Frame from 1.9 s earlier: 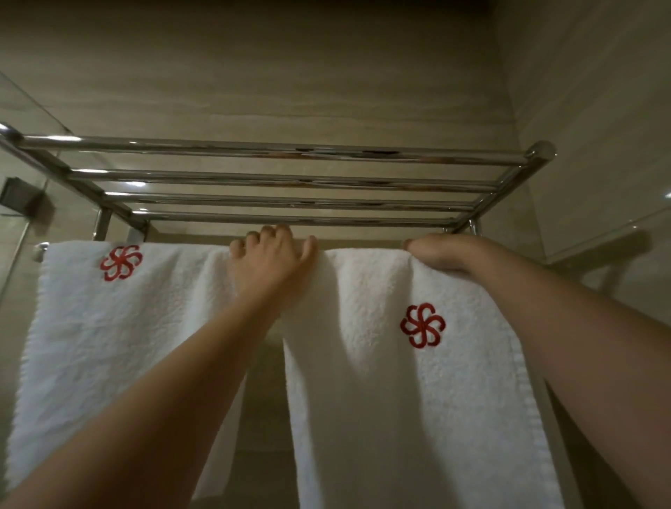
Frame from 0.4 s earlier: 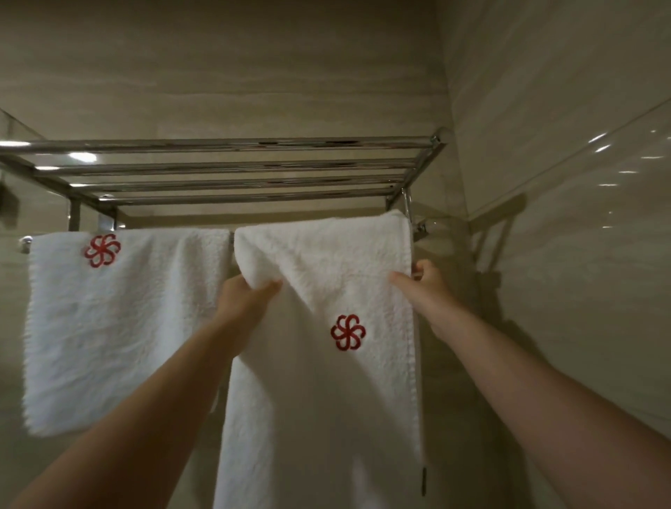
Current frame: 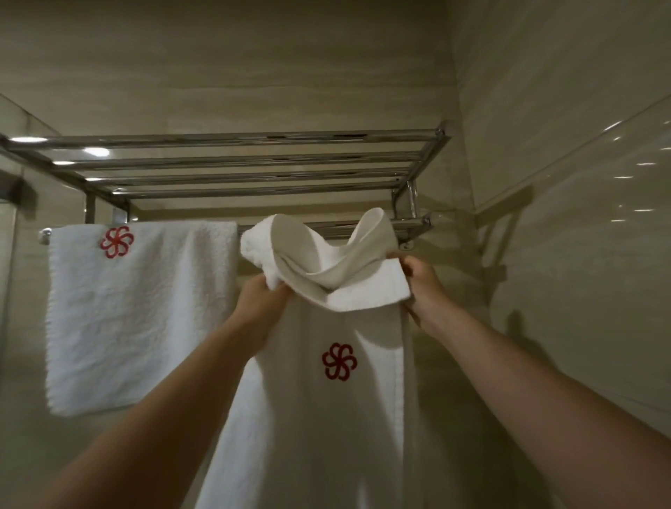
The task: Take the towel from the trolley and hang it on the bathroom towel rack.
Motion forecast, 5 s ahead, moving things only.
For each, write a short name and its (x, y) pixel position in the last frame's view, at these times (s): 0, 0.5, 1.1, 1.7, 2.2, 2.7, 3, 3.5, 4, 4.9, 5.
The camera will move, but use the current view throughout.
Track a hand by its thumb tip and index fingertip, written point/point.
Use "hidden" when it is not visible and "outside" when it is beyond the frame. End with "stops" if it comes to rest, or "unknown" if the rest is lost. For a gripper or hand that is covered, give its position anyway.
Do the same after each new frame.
white towel with red flower logo: (327, 367) (380, 430) outside outside outside outside outside outside outside outside outside
left hand: (296, 276)/(299, 276) (276, 358)/(267, 410) (305, 346)/(331, 360) (225, 367)/(229, 380) (283, 376)/(299, 382) (342, 462)/(338, 378) (249, 436)/(273, 423) (318, 474)/(328, 506) (356, 498)/(335, 454) (275, 475)/(281, 508) (278, 479)/outside
right hand: (386, 266)/(376, 263) (347, 271)/(356, 272) (308, 340)/(308, 351) (363, 348)/(360, 341) (322, 358)/(315, 369) (314, 379)/(309, 370) (354, 368)/(348, 376) (367, 367)/(344, 375) (367, 355)/(355, 372) (388, 337)/(378, 356) (397, 341)/(388, 363)

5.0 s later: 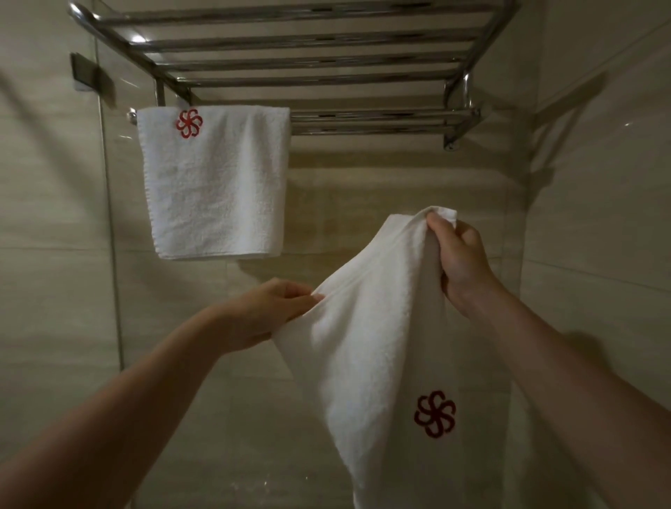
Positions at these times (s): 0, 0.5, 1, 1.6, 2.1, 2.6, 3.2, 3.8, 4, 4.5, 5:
white towel with red flower logo: (385, 352) (366, 377) (373, 370) (340, 357) (329, 357) (350, 360) (396, 351) (425, 341) (400, 343) (361, 316) (382, 303)
left hand: (324, 297)/(325, 322) (325, 250)/(322, 268) (339, 237)/(344, 251) (326, 229)/(336, 240) (300, 231)/(315, 240) (291, 231)/(302, 241) (312, 240)/(334, 255) (350, 276)/(330, 286) (317, 230)/(301, 249) (306, 184)/(297, 195) (317, 174)/(320, 186)
right hand: (427, 211)/(417, 226) (435, 267)/(434, 273) (414, 260)/(412, 269) (366, 243)/(364, 252) (370, 256)/(364, 265) (399, 236)/(409, 255) (436, 200)/(443, 216) (442, 174)/(443, 190) (449, 178)/(455, 192) (473, 199)/(469, 197) (451, 202)/(449, 207)

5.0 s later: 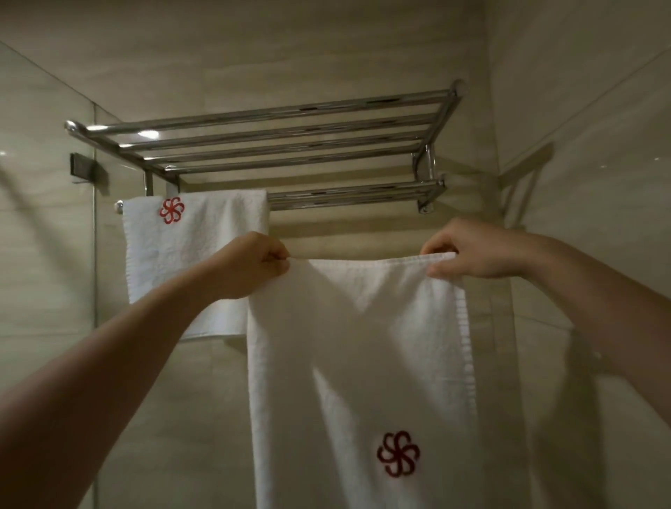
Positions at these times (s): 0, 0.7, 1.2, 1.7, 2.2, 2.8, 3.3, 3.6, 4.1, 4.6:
white towel with red flower logo: (362, 386) (362, 300) (357, 270) (369, 270) (381, 270) (392, 274) (375, 269) (347, 267) (354, 274) (359, 276)
left hand: (288, 256)/(292, 267) (296, 186)/(291, 175) (309, 150)/(308, 151) (345, 174)/(332, 185) (330, 191)/(286, 172) (342, 210)/(330, 216) (298, 188)/(269, 181) (285, 171)/(289, 161) (327, 194)/(316, 184) (333, 179)/(322, 182)
right hand: (422, 274)/(420, 279) (412, 178)/(405, 182) (372, 171)/(383, 149) (370, 165)/(384, 186) (362, 174)/(371, 183) (387, 170)/(389, 160) (420, 179)/(422, 155) (407, 167)/(405, 155) (393, 190)/(398, 167) (397, 168)/(403, 180)

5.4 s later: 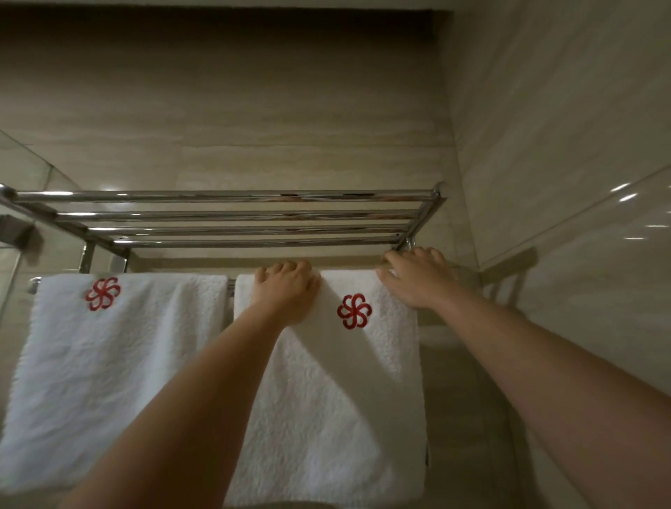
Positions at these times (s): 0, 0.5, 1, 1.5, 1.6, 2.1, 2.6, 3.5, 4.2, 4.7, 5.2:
white towel with red flower logo: (330, 388) (332, 395) (183, 470) (183, 470) (183, 470) hidden hidden hidden hidden hidden hidden
left hand: (317, 273)/(309, 268) (341, 285)/(330, 261) (402, 387)/(407, 393) unknown
right hand: (378, 265)/(383, 254) (400, 283)/(396, 265) (442, 341)/(440, 347) unknown

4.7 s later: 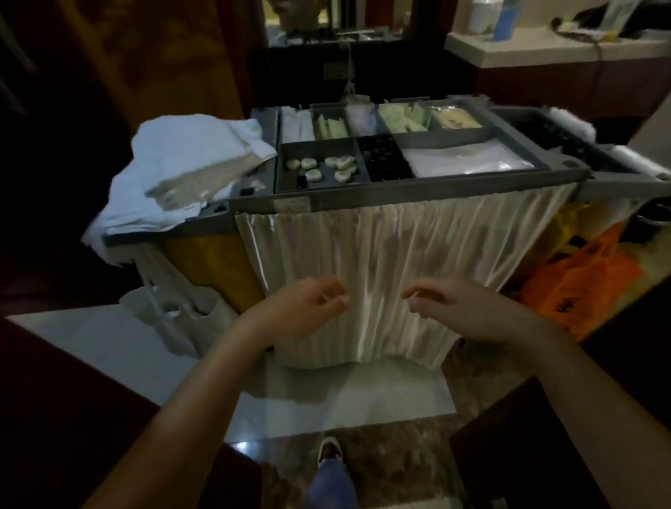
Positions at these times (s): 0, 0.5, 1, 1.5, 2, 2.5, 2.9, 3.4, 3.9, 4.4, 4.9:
white waffle-textured bath mat towel: (197, 157) (197, 157) (197, 157) (197, 157) (188, 161) (189, 157) (191, 135) (206, 109) (225, 130) (235, 116) (185, 135)
left hand: (349, 296)/(354, 290) (274, 149)/(279, 150) (217, 132)/(214, 128) (177, 165)/(142, 170) (152, 142)/(150, 164) (152, 149)/(160, 155) (142, 96)/(159, 96) (172, 71)/(182, 73) (195, 113)/(207, 115) (159, 88)/(177, 98) (129, 113)/(144, 117)
right hand: (408, 296)/(393, 293) (323, 167)/(318, 170) (265, 124)/(260, 129) (187, 137)/(185, 118) (182, 133)/(187, 117) (188, 136)/(193, 119) (187, 90)/(182, 92) (220, 66)/(213, 104) (240, 79)/(248, 87) (252, 57)/(253, 68) (223, 86)/(229, 96)

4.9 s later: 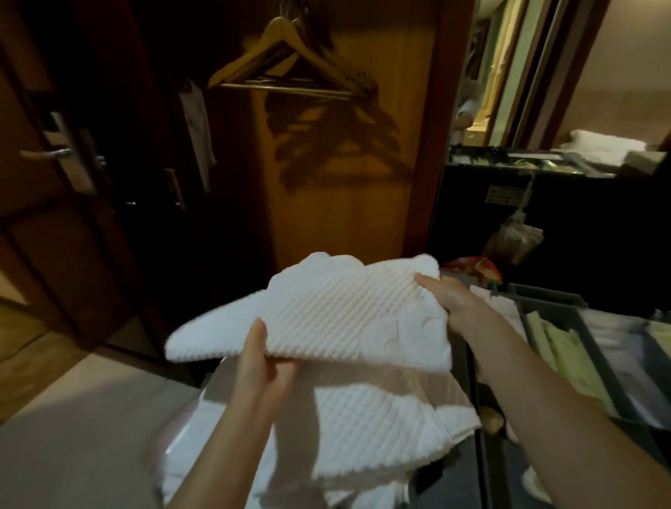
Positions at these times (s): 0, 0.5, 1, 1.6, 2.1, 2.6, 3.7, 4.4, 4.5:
white waffle-textured bath mat towel: (330, 315) (313, 342) (313, 337) (317, 307) hidden hidden hidden hidden hidden
left hand: (268, 314)/(287, 310) (279, 355)/(296, 346) (271, 344)/(291, 335) (264, 311)/(266, 302) unknown
right hand: (413, 276)/(413, 283) (385, 335)/(372, 358) (366, 341)/(344, 335) (382, 270)/(366, 270) outside/(395, 419) unknown

